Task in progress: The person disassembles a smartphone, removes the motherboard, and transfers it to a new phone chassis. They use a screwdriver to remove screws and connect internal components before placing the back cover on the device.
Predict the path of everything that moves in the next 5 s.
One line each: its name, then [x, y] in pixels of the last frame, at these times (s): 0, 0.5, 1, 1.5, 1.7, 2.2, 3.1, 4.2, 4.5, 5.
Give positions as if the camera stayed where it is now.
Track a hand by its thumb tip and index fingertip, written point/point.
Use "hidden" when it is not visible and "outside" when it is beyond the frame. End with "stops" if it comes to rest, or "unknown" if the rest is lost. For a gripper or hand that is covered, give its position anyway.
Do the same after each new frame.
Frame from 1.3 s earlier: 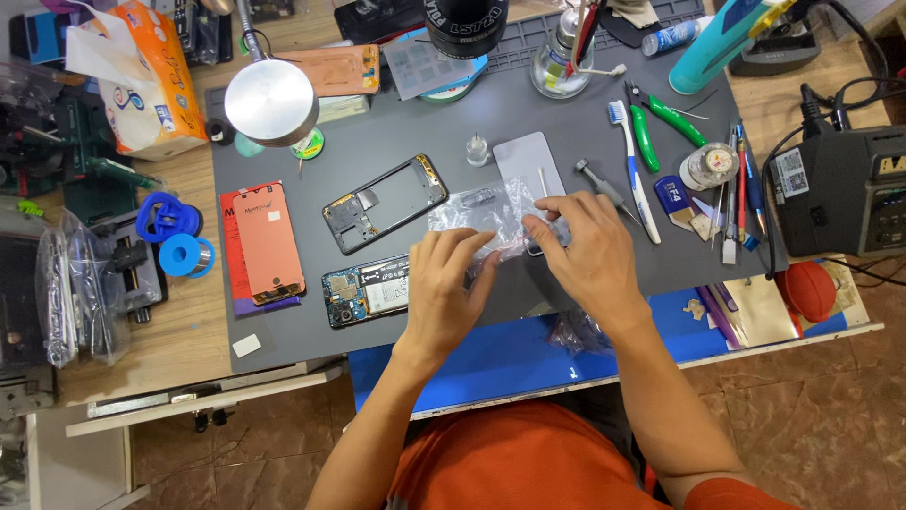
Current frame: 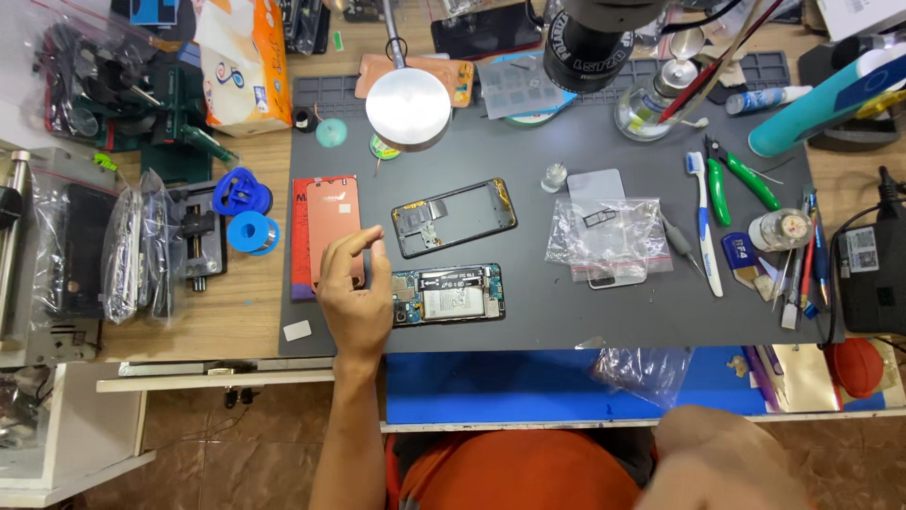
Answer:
opened phone with motherboard and battery: [443, 295] [443, 295] [439, 302] [442, 303] [450, 287] [433, 269] [295, 330] [369, 273] [388, 297] [370, 290]
copper-backed replacement screen: [334, 227] [334, 227] [334, 227] [334, 227] [334, 227] [334, 227] [331, 237] [472, 219] [477, 210] [461, 217]
left hand: [373, 244]/[378, 232] [295, 284]/[297, 269] [330, 309]/[328, 294] [343, 315]/[336, 298] [365, 323]/[336, 297] [435, 290]/[428, 267] [295, 346]/[273, 318] [364, 271]/[342, 236] [381, 296]/[371, 263] [359, 286]/[344, 256]
right hand: [583, 419]/[559, 414] [469, 341]/[452, 282] [463, 327]/[456, 269] [469, 331]/[455, 268] [474, 321]/[478, 255] [461, 311]/[477, 252] [323, 251]/[349, 181] [487, 209]/[477, 184] [494, 205]/[488, 175] [479, 215]/[474, 185]

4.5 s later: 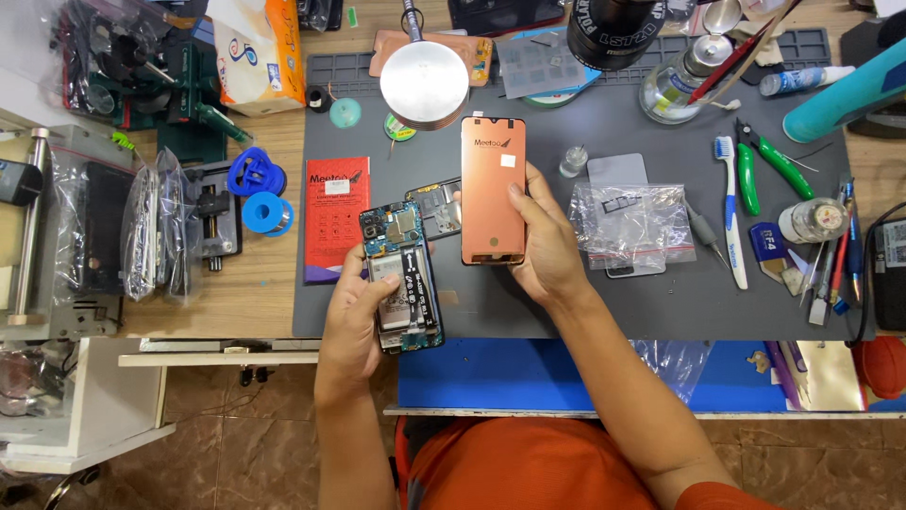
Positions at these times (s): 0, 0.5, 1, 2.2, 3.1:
opened phone with motherboard and battery: [401, 278] [383, 270] [330, 251] [334, 209] [389, 225]
copper-backed replacement screen: [493, 190] [478, 198] [489, 193] [480, 209] [475, 221]
left hand: [393, 276]/[384, 242] [372, 265]/[357, 235] [326, 252]/[304, 224] [332, 213]/[300, 165] [425, 231]/[377, 169]
right hand: [511, 185]/[505, 154] [495, 195]/[490, 164] [509, 192]/[498, 165] [516, 194]/[477, 178] [498, 227]/[488, 196]

